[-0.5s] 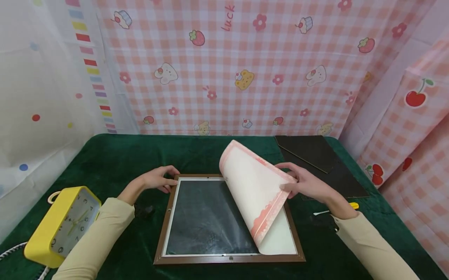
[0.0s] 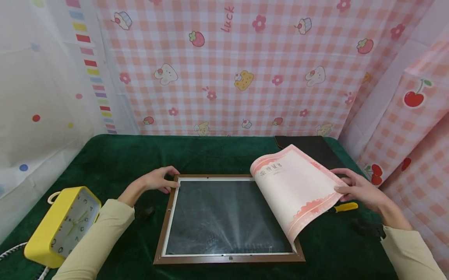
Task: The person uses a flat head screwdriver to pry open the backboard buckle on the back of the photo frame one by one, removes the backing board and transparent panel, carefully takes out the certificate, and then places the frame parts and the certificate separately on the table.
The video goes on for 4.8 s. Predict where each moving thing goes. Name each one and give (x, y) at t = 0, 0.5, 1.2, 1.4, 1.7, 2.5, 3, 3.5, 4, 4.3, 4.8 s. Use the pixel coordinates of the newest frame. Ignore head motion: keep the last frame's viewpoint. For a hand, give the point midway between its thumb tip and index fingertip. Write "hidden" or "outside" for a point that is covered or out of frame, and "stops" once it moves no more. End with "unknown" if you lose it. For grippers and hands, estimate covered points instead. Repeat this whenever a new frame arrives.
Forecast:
pink-bordered paper certificate: (295, 187) (303, 181) (258, 142) (245, 144) (232, 152) (227, 155) stops
right hand: (326, 177) (350, 173) (300, 156) (286, 155) (272, 156) (265, 157) (268, 159) (265, 159) (249, 186) (224, 212) (199, 257)

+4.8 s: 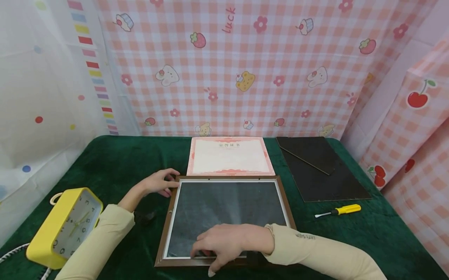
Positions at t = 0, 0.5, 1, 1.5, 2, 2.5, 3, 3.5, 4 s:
transparent plastic panel: (229, 216) (229, 216) (229, 216) (233, 220) (233, 219) (235, 219) (235, 217) (236, 219) (244, 224)
right hand: (200, 259) (201, 263) (202, 267) (205, 267) (206, 268) (187, 245) (176, 248) (180, 234) (198, 220)

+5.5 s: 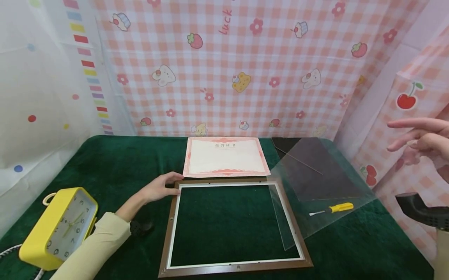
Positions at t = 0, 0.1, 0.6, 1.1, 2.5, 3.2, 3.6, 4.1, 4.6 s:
transparent plastic panel: (319, 187) (316, 184) (301, 169) (288, 155) (156, 158) (141, 159) (140, 159) (137, 158) (135, 158)
left hand: (183, 182) (183, 182) (180, 188) (176, 214) (172, 245) stops
right hand: (387, 128) (389, 128) (354, 140) (314, 152) (200, 149) (182, 156) (179, 162) (174, 160) (172, 157)

